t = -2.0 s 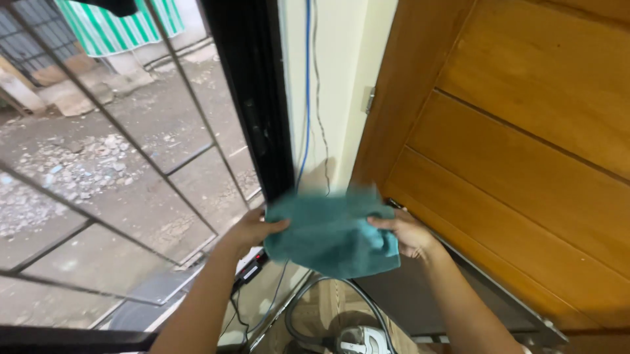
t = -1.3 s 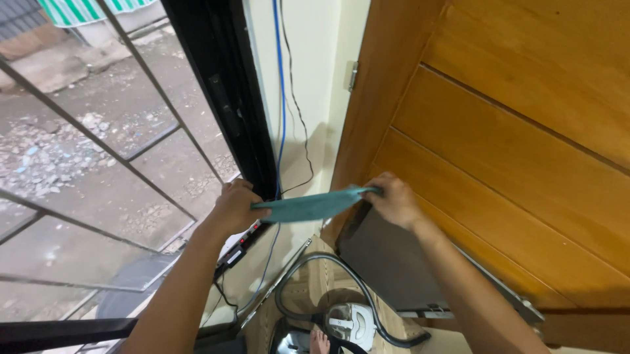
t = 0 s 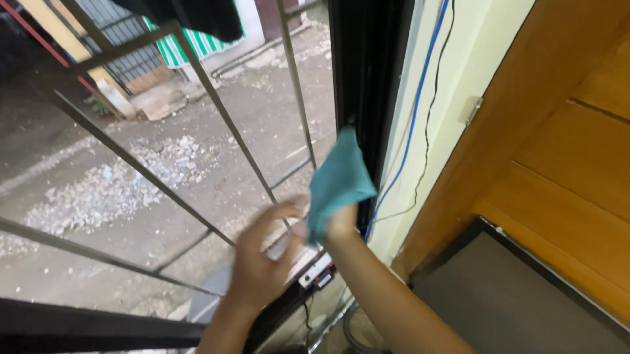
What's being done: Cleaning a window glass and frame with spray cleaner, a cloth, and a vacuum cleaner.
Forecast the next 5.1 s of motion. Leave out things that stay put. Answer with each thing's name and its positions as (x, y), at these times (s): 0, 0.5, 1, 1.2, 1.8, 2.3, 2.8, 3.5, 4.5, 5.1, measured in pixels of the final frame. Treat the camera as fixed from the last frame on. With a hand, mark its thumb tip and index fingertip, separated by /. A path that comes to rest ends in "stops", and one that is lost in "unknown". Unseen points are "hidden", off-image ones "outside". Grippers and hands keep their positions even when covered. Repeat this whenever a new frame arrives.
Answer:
teal cleaning cloth: (340, 182) (126, 40) (283, 157) (295, 173) (121, 34) (72, 284) (214, 323) (317, 113) (330, 149) (239, 247)
left hand: (301, 234)/(298, 216) (126, 231)/(87, 221) (177, 227)/(154, 209) (181, 230)/(154, 214) (131, 330)/(49, 340) outside outside (223, 260)/(182, 249) (228, 297)/(203, 277) (223, 301)/(209, 277)
right hand: (337, 170)/(330, 152) (78, 85)/(72, 7) (266, 160)/(290, 129) (287, 165)/(313, 151) (12, 64)/outside outside (222, 327)/outside (280, 150)/(297, 104) (332, 135)/(350, 127) (265, 220)/(240, 217)

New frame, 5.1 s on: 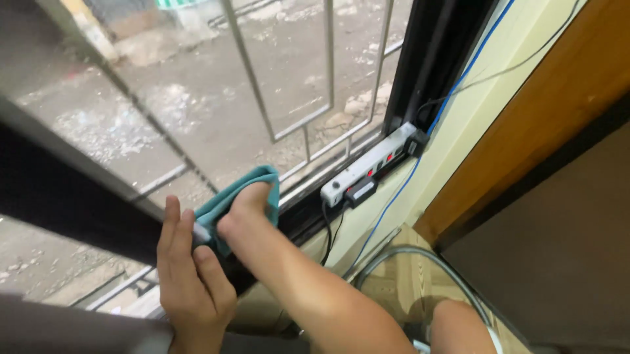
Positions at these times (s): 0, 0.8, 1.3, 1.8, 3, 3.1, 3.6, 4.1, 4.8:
teal cleaning cloth: (236, 202) (356, 114) (368, 106) hidden (256, 157) (266, 187) outside (228, 196) (281, 184)
left hand: (200, 248)/(185, 214) (207, 245)/(145, 223) (207, 249)/(162, 224) (204, 243)/(158, 221) (141, 239)/(106, 198) (125, 237)/(89, 191) (23, 214)/outside outside outside
right hand: (268, 175)/(241, 170) (375, 90)/(385, 109) (385, 81)/(395, 98) unknown

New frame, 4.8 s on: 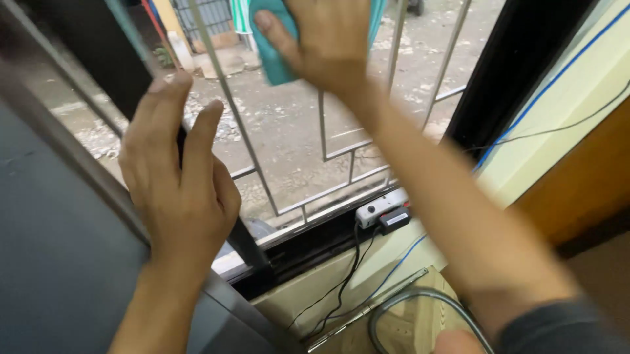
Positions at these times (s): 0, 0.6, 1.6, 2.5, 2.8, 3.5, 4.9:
teal cleaning cloth: (345, 193) (378, 196) (309, 261) (369, 234) (320, 253) (343, 243) (344, 231)
left hand: (196, 150)/(218, 105) (281, 165)/(296, 128) (305, 153)/(311, 137) (262, 286)/(268, 277) (266, 287)/(270, 283) (294, 274)/(294, 260) (306, 261)/(303, 238)

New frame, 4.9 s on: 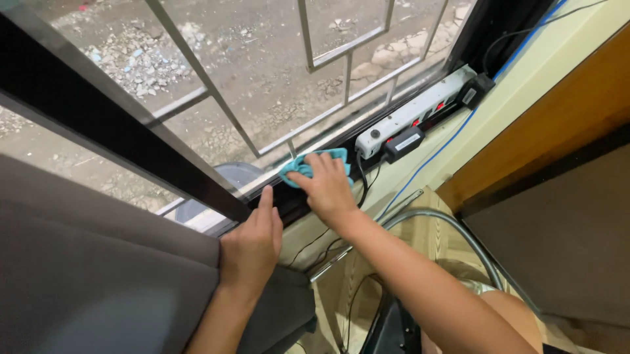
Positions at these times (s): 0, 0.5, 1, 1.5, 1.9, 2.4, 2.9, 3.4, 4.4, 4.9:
teal cleaning cloth: (315, 167) (346, 157) (361, 241) (389, 244) (435, 196) (426, 101) (393, 89) outside outside outside
left hand: (276, 210)/(268, 186) (275, 218)/(267, 191) (309, 207)/(325, 203) (357, 200)/(354, 188) (416, 142)/(409, 134) (411, 58)/(410, 48) (428, 18)/outside outside outside outside
right hand: (308, 186)/(287, 172) (336, 172)/(320, 158) (388, 213)/(364, 198) (476, 247)/(420, 237) (491, 194)/(448, 179) (446, 105)/(428, 91) (404, 74)/(393, 76) outside outside outside

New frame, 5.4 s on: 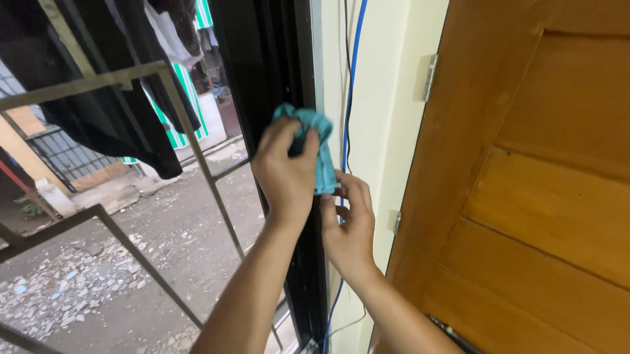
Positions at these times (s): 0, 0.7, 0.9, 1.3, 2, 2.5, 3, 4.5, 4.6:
teal cleaning cloth: (307, 146) (290, 47) (310, 81) (323, 36) (307, 75) (307, 34) (298, 147) outside outside
left hand: (310, 130)/(299, 120) (299, 27)/(283, 19) (319, 61)/(303, 50) outside (316, 43)/(299, 29) (317, 16)/outside (311, 131)/(307, 122) outside outside
right hand: (329, 195)/(332, 174) (336, 178)/(333, 161) (348, 118)/(350, 90) (352, 116)/(361, 92) (342, 130)/(342, 124) (348, 122)/(341, 113) (350, 124)/(345, 118) (126, 22)/outside (49, 31)/(71, 13)

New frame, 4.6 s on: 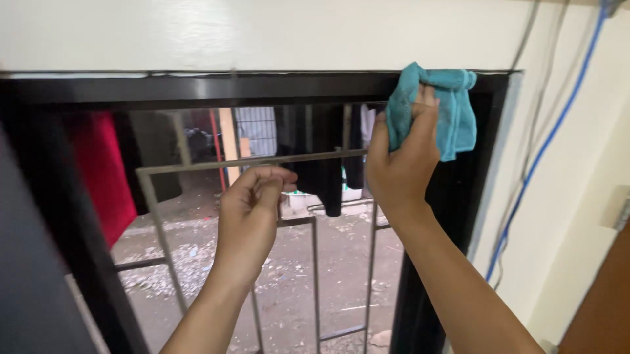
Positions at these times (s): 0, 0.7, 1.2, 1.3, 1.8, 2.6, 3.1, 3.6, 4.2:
teal cleaning cloth: (433, 110) (233, 100) (188, 102) (110, 98) (352, 89) (506, 90) (473, 159) (473, 162) (430, 353)
left hand: (277, 180)/(293, 180) (127, 177)/(149, 176) (82, 184)/(97, 179) (50, 186)/(75, 183) (62, 181)/(89, 187) (377, 156)/(384, 166) (443, 155)/(453, 145) (420, 178)/(433, 173) (416, 262)/(426, 258)
right hand: (385, 119)/(399, 114) (224, 119)/(218, 91) (153, 130)/(151, 98) (92, 144)/(79, 112) (327, 116)/(322, 92) (505, 113)/(501, 98) (473, 188)/(475, 164) (459, 184)/(464, 173) (437, 352)/(439, 334)

